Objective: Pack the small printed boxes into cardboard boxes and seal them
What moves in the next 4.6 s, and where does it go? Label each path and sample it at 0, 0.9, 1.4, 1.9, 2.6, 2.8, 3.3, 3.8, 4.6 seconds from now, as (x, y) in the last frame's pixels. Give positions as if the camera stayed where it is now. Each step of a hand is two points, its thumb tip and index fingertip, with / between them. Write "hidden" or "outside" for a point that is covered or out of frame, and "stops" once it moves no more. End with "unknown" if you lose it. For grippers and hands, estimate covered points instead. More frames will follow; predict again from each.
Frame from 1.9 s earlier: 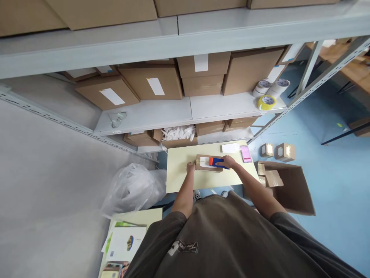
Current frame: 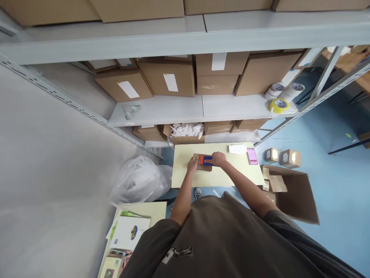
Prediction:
small cardboard box: (203, 162) (231, 161) (216, 159) (213, 162) (221, 162) (216, 161) (203, 161) (208, 160) (210, 160)
orange and blue tape dispenser: (207, 161) (261, 166) (226, 160) (213, 160) (253, 164) (243, 162) (209, 157) (240, 160) (234, 165)
left hand: (197, 156)/(197, 158) (229, 156)/(227, 157) (204, 154)/(205, 157) (205, 156)/(203, 155) (212, 158)/(210, 157) (206, 156)/(206, 158) (196, 152)/(194, 151) (205, 153)/(201, 151) (206, 153)/(202, 150)
right hand: (204, 161)/(212, 160) (259, 167)/(267, 169) (226, 161)/(233, 164) (211, 161)/(219, 159) (252, 165)/(259, 166) (242, 162)/(249, 163) (207, 158)/(215, 156) (237, 160)/(245, 159) (231, 165)/(232, 168)

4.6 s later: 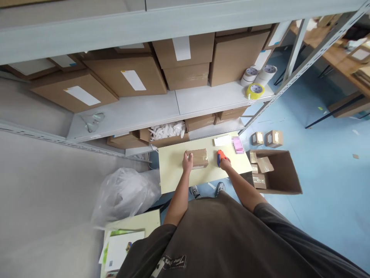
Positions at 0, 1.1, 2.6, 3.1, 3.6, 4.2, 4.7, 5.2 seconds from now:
white adhesive label: hidden hidden (218, 141) (213, 140) (208, 145) (209, 146) (191, 145) (184, 147)
folded strip of white labels: (223, 141) (223, 141) (225, 140) (223, 141) (215, 145) (216, 145) (220, 141) (224, 140)
left hand: (191, 153)/(186, 150) (196, 163)/(190, 156) (213, 141)/(214, 142) (207, 140)/(207, 143) (200, 146)/(199, 150) (201, 146)/(201, 151) (193, 151)/(189, 152) (191, 152)/(189, 151)
right hand: (218, 160)/(220, 161) (205, 166)/(205, 158) (224, 147)/(223, 140) (224, 141)/(221, 134) (218, 140)/(219, 141) (220, 139)/(221, 140) (220, 132)/(219, 132) (191, 153)/(194, 155)

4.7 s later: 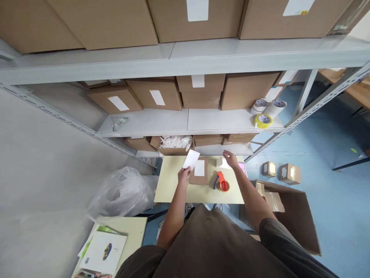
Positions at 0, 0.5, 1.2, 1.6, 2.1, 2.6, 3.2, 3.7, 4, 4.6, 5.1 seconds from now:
white adhesive label: (191, 160) (183, 160) (176, 158) (181, 159) (191, 168) (197, 167) (201, 167) stops
left hand: (192, 166)/(188, 166) (188, 167)/(188, 166) (178, 165)/(180, 162) (183, 165)/(184, 163) (195, 170)/(194, 166) (202, 167)/(201, 164) (207, 166)/(207, 164) stops
right hand: (222, 153)/(222, 153) (188, 167)/(191, 170) (185, 167)/(187, 170) (188, 167)/(190, 171) (194, 166)/(195, 170) (201, 164)/(201, 167) (206, 163)/(206, 167) (208, 164)/(208, 166) stops

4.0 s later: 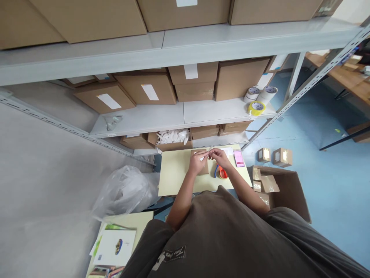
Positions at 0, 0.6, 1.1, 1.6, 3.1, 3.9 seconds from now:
left hand: (208, 155)/(211, 153) (208, 155)/(211, 153) (208, 154)/(210, 153) (209, 155)/(211, 154) (212, 156)/(214, 155) (197, 150)/(197, 150)
right hand: (209, 153)/(210, 155) (209, 153)/(210, 156) (210, 154)/(210, 156) (210, 154)/(210, 157) (213, 155)/(213, 157) (217, 154)/(217, 150)

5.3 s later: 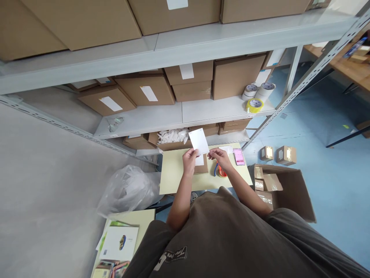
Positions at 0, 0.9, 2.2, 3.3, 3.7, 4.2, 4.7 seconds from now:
white adhesive label: (199, 142) (206, 152) (177, 146) (147, 156) (196, 163) (201, 165) (202, 163)
left hand: (198, 149)/(198, 148) (210, 151)/(209, 150) (173, 145)/(175, 148) (149, 160)/(152, 161) (196, 167)/(194, 162) (197, 167)/(198, 171) (199, 166)/(199, 170)
right hand: (209, 151)/(209, 154) (210, 151)/(210, 154) (191, 148)/(194, 146) unknown

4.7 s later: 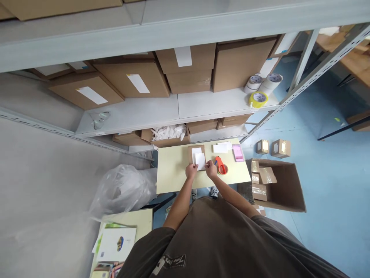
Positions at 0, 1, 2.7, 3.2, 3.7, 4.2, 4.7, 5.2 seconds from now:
small cardboard box: (197, 158) (198, 158) (191, 153) (241, 158) (266, 187) (273, 188) stops
white adhesive label: (201, 161) (202, 162) (186, 159) (247, 167) (300, 197) (318, 206) hidden hidden
left hand: (197, 165)/(198, 169) (198, 165)/(197, 167) (183, 168)/(181, 161) (238, 174)/(239, 164) (296, 200)/(291, 196) (307, 187)/(303, 181) (271, 167)/(269, 162) (194, 151)/(193, 146)
right hand: (207, 166)/(206, 165) (207, 167)/(207, 165) (190, 169)/(190, 168) (245, 180)/(247, 174) (305, 210)/(300, 204) (325, 216)/(323, 213) (289, 178)/(288, 174) (222, 154)/(224, 148)

